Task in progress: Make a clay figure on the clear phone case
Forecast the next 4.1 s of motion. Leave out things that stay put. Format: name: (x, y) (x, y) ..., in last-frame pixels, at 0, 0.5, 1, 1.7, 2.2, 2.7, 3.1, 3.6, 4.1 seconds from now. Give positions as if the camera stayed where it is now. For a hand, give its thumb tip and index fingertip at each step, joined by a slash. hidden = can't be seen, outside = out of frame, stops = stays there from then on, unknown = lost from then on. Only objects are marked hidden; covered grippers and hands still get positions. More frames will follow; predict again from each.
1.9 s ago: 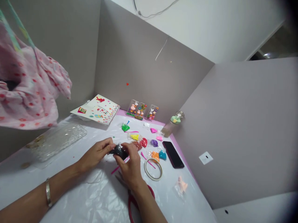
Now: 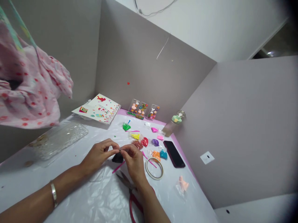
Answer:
bag of black clay: (118, 158) (118, 157) (118, 154) (118, 154) (129, 155) (133, 154) stops
small black clay piece: hidden hidden hidden hidden hidden hidden (76, 190) (71, 201) (64, 218)
left hand: (120, 150)/(119, 151) (119, 150)/(119, 153) (119, 148)/(119, 148) (118, 146)/(115, 150) (89, 137)/(101, 136) (76, 173)/(94, 163) (64, 196)/(74, 185) (65, 193)/(75, 193) unknown
right hand: (121, 151)/(119, 152) (122, 151)/(119, 154) (124, 148)/(122, 150) (125, 147)/(122, 149) (133, 144)/(129, 145) (98, 176)/(89, 174) (65, 196)/(73, 188) (66, 195)/(72, 194) (62, 220)/(61, 214)

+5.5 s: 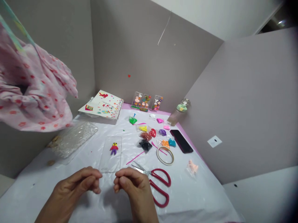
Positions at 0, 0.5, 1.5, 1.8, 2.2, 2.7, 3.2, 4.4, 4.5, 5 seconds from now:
small black clay piece: hidden hidden hidden hidden (122, 147) (118, 153) stops
small black clay piece: hidden hidden hidden hidden (113, 150) (113, 155) stops
left hand: (97, 174)/(96, 179) (100, 174)/(99, 181) (100, 175)/(95, 185) (106, 175)/(101, 175) (113, 147)/(108, 150) (113, 154)/(114, 156) (111, 156)/(111, 155) (113, 154)/(113, 156) (113, 155)/(112, 155) (112, 156)/(111, 156)
right hand: (117, 177)/(114, 177) (117, 176)/(114, 178) (121, 176)/(117, 182) (114, 180)/(119, 177) (120, 150)/(120, 149) (119, 155)/(117, 154) (118, 159)/(114, 157) (120, 158)/(117, 157) stops

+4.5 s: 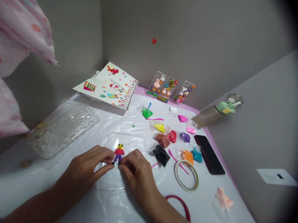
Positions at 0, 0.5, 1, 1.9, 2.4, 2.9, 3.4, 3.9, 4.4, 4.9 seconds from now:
left hand: (113, 163)/(112, 163) (113, 164)/(110, 162) (112, 164)/(111, 161) (112, 166)/(112, 165) (112, 166)/(112, 167) (114, 163)/(111, 156) stops

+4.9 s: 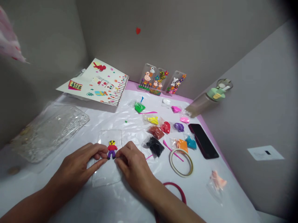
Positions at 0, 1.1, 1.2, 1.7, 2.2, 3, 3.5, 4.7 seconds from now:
clear phone case with clay figure: (109, 156) (109, 156) (109, 156) (109, 159) (155, 136) (147, 142) (147, 142) (138, 140)
small black clay piece: (114, 159) (113, 157) (113, 157) (115, 159) (158, 144) hidden hidden (137, 147)
small black clay piece: (109, 159) (108, 158) (108, 158) (109, 159) (148, 144) hidden hidden (131, 144)
left hand: (107, 158)/(107, 154) (109, 160)/(106, 153) (107, 157)/(104, 151) (103, 161)/(96, 142) unknown
right hand: (118, 161)/(114, 161) (115, 161)/(113, 158) (115, 159)/(113, 159) (122, 162)/(119, 145) (158, 161)/(160, 133) (161, 149)/(154, 147) (163, 150)/(156, 149) (156, 156)/(142, 144)

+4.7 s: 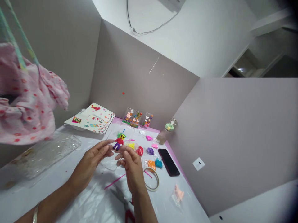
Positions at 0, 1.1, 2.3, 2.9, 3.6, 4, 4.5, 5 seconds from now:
small black clay piece: (116, 151) (113, 152) hidden hidden hidden hidden (114, 154) (109, 159)
small black clay piece: (114, 149) (110, 149) hidden hidden hidden hidden (111, 152) (106, 158)
left hand: (110, 145)/(113, 141) (109, 149)/(109, 148) (109, 149)/(110, 147) (109, 149)/(110, 148) (110, 151)/(111, 151) (109, 151)/(112, 151) (107, 142)/(108, 144) (111, 148)/(113, 146)
right hand: (124, 150)/(119, 149) (117, 153)/(116, 152) (118, 152)/(118, 152) (118, 153)/(118, 152) (118, 153)/(118, 153) (117, 153)/(117, 153) (118, 154)/(118, 151) (119, 152)/(120, 148)

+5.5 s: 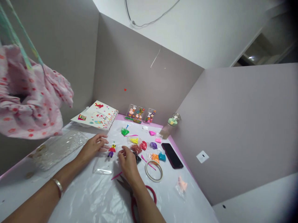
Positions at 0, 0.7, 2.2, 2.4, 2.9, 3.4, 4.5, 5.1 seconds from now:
bag of yellow clay: (134, 141) (134, 141) (122, 149) (121, 149) (120, 148) (123, 147) (122, 154) (122, 159)
left hand: (108, 138)/(108, 137) (102, 135)/(103, 134) (118, 151)/(121, 150) (117, 150)/(119, 150) (109, 139)/(108, 140) (116, 141)/(113, 146) (118, 147)/(116, 151) (118, 147)/(117, 150)
right hand: (118, 153)/(119, 148) (139, 138)/(134, 135) (125, 153)/(121, 145) (123, 153)/(120, 146) (119, 151)/(118, 147) (120, 149)/(123, 142) (120, 148)/(120, 149) (121, 149)/(119, 151)

